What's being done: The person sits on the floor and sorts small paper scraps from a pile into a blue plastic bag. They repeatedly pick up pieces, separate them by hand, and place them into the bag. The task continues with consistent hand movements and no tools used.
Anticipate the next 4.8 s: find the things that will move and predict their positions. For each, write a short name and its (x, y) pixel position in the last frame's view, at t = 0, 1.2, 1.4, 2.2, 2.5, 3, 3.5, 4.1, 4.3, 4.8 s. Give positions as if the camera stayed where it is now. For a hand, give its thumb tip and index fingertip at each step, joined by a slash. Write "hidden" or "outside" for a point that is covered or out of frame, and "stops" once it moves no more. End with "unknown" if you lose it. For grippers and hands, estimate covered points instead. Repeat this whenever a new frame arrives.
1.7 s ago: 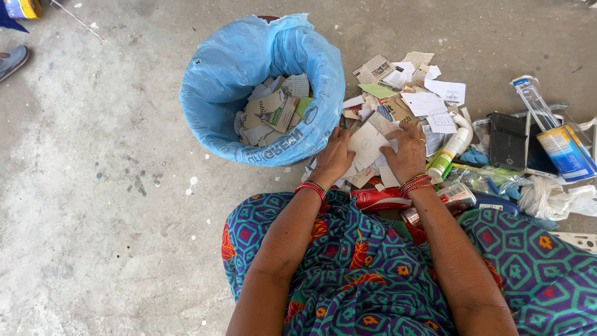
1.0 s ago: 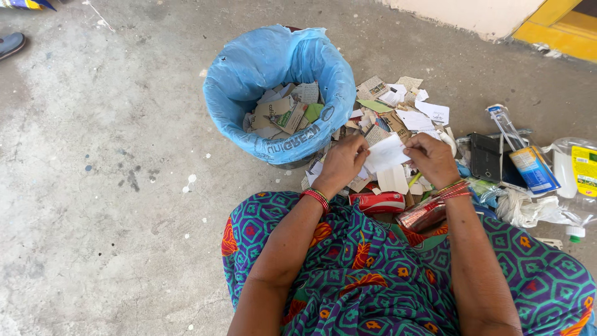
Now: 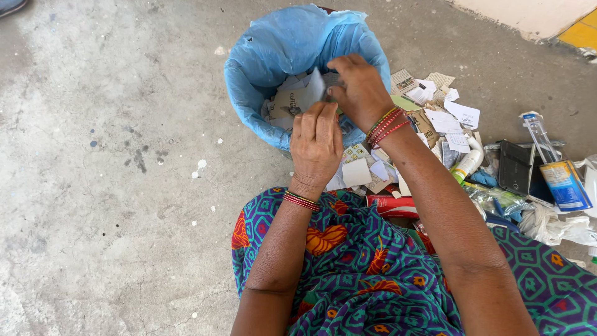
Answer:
white paper slip: (314, 89) (325, 102) (325, 102) (325, 102) (325, 102) (325, 102) (325, 102) hidden hidden hidden
stack of lined white and orange paper scraps: hidden (427, 180) (439, 178) (428, 171) (386, 166) (387, 163) (372, 142) (309, 98) (313, 103) (313, 103)
left hand: (335, 118)/(333, 103) (400, 183)/(402, 167) (397, 185)/(398, 169) (382, 152)/(386, 158) (388, 173)/(379, 157) (394, 170)/(396, 154) (377, 154)/(378, 133) (300, 91)/(290, 73) (297, 92)/(289, 73) (424, 175)/(431, 148)
right hand: (334, 91)/(330, 68) (439, 185)/(444, 176) (453, 181)/(455, 175) (468, 185)/(470, 181) (426, 193)/(428, 196) (445, 179)/(466, 149) (406, 156)/(404, 144) (323, 84)/(321, 68) (358, 97)/(353, 82) (439, 163)/(439, 152)

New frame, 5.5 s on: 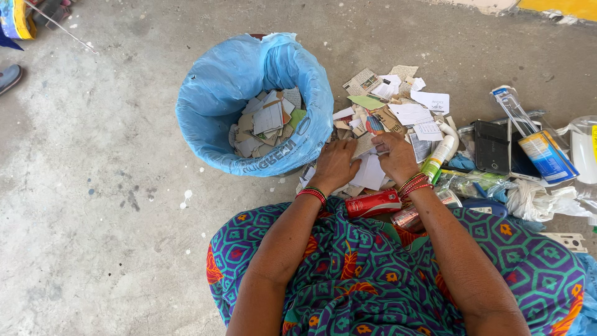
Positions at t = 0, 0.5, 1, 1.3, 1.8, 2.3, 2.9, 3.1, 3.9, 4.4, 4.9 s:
stack of white and newsprint scraps: (366, 145) (368, 144) (366, 142) (370, 139) (284, 104) (264, 113) (261, 118) stops
bunch of plain white paper squares: (369, 172) (369, 172) (369, 172) (369, 172) (369, 172) (369, 172) (369, 172) (369, 172) (360, 170) (362, 167) (360, 153)
left hand: (358, 163)/(354, 141) (354, 150)/(353, 146) (359, 145)/(353, 155) (357, 145)/(352, 139) (242, 119)/(229, 102) (221, 126)/(206, 105) (220, 123)/(205, 105) (216, 120)/(202, 104) (348, 183)/(342, 158) (346, 155)/(343, 153) (337, 141)/(347, 148)
right hand: (381, 157)/(375, 142) (380, 147)/(383, 139) (374, 150)/(382, 132) (370, 148)/(376, 127) (288, 111)/(286, 81) (256, 116)/(255, 103) (255, 105)/(246, 90) (322, 134)/(316, 120) (374, 180)/(376, 160) (377, 169)/(375, 163) (377, 160)/(373, 157)

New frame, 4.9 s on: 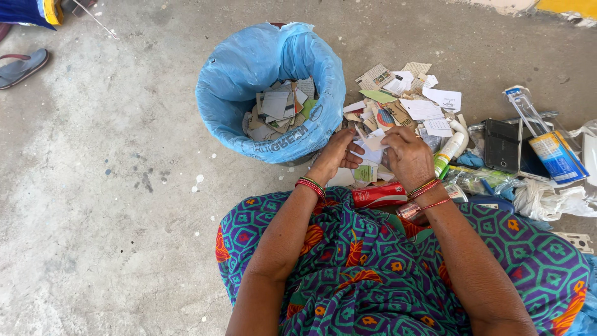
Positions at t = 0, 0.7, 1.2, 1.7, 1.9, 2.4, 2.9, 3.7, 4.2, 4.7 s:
bunch of plain white paper squares: (371, 143) (330, 101) (264, 104) (266, 96) (271, 103) (267, 108) stops
green and white card scrap: (366, 173) (366, 173) (366, 173) (366, 173) (366, 173) (366, 173) hidden hidden (373, 159) (367, 157)
left hand: (351, 128)/(360, 136) (298, 109)/(285, 74) (237, 110)/(219, 89) (238, 108)/(214, 86) (238, 107)/(215, 86) (239, 105)/(217, 86) (362, 153)/(362, 132) (342, 174)/(344, 157) (345, 157)/(344, 153) (359, 150)/(359, 148)
right hand: (390, 147)/(387, 144) (343, 121)/(329, 113) (264, 112)/(253, 105) (261, 99)/(254, 93) (277, 107)/(263, 101) (310, 108)/(300, 91) (387, 155)/(385, 143) (373, 172)/(370, 164) (378, 162)/(379, 155) (377, 160)/(379, 147)

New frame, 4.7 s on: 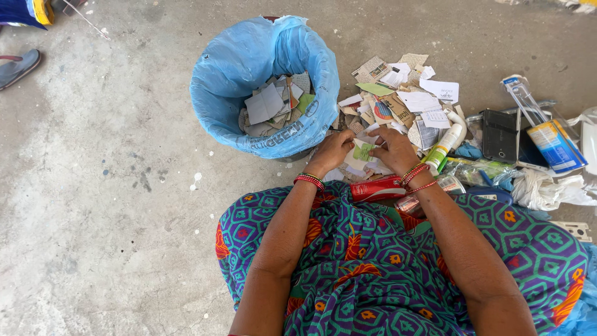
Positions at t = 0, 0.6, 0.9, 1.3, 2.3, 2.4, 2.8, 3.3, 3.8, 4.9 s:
green and white card scrap: (362, 151) (326, 119) (270, 93) (272, 100) (268, 117) stops
cream printed card with bunched scraps: hidden (323, 163) (323, 163) (323, 163) (344, 166) (346, 167) (353, 168) (370, 168) (385, 169) (385, 162)
left hand: (353, 144)/(353, 142) (296, 117)/(292, 104) (221, 107)/(216, 96) (226, 108)/(221, 98) (357, 151)/(359, 126) (346, 150)/(344, 127) (349, 151)/(349, 145) (352, 159)/(355, 159) (373, 167)/(374, 164) (372, 170)/(374, 165)
right hand: (371, 154)/(373, 141) (334, 122)/(334, 115) (265, 91)/(265, 83) (266, 97)/(259, 90) (360, 174)/(367, 162) (360, 175)/(364, 163) (361, 170)/(364, 167) (393, 148)/(401, 141) (402, 155)/(403, 152) (396, 156)/(398, 154)

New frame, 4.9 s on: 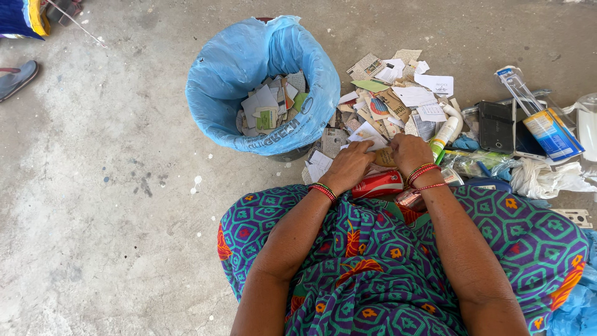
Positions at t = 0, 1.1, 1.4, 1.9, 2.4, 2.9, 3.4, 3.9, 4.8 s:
cream printed card with bunched scraps: (382, 157) (370, 145) (367, 134) (372, 146) (366, 118) (258, 83) (267, 99) (265, 105) (265, 105)
small bunch of newspaper scraps: hidden hidden hidden hidden hidden hidden hidden (343, 162) (366, 166)
left hand: (369, 166)/(371, 160) (356, 133)/(351, 127) (347, 127)/(342, 119) (359, 134)/(353, 118) (335, 124)/(322, 87) (236, 103)/(203, 79) (238, 106)/(223, 91) (245, 102)/(233, 89) (360, 170)/(351, 151)
right hand: (393, 151)/(395, 148) (380, 145)/(380, 128) (405, 116)/(385, 122) (381, 143)/(378, 131) (377, 116)/(377, 102) (267, 82)/(267, 69) (258, 88)/(263, 66) (369, 146)/(370, 129) (378, 161)/(377, 158)

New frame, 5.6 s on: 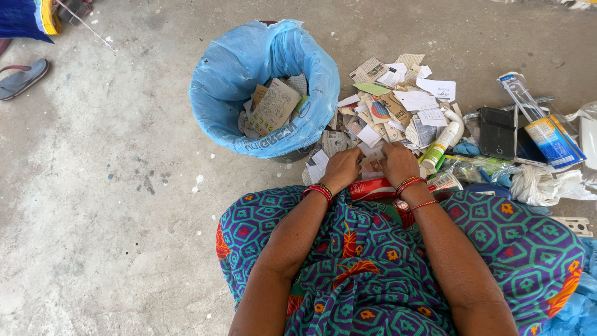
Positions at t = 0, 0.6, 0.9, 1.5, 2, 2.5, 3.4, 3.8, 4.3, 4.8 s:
small bunch of newspaper scraps: (371, 162) (375, 163) (373, 164) (376, 165) (373, 160) (376, 139) (272, 102) (281, 110) stops
notched white paper scrap: (317, 165) (317, 165) (317, 165) (317, 165) (317, 165) (317, 165) (317, 165) (317, 165) (324, 167) (332, 168)
left hand: (360, 168)/(359, 159) (363, 163)/(360, 158) (364, 164)/(364, 157) (363, 165)/(365, 161) (361, 156)/(364, 153) (359, 140)/(361, 126) (223, 106)/(210, 89) (224, 104)/(211, 90) (347, 156)/(345, 142) (324, 174)/(312, 159)
right hand: (383, 161)/(385, 154) (392, 149)/(398, 145) (402, 140)/(422, 133) (407, 141)/(416, 138) (376, 157)/(377, 152) (371, 149)/(372, 139) (268, 105)/(261, 91) (297, 116)/(290, 108) (361, 182)/(359, 179) (349, 182)/(349, 169)

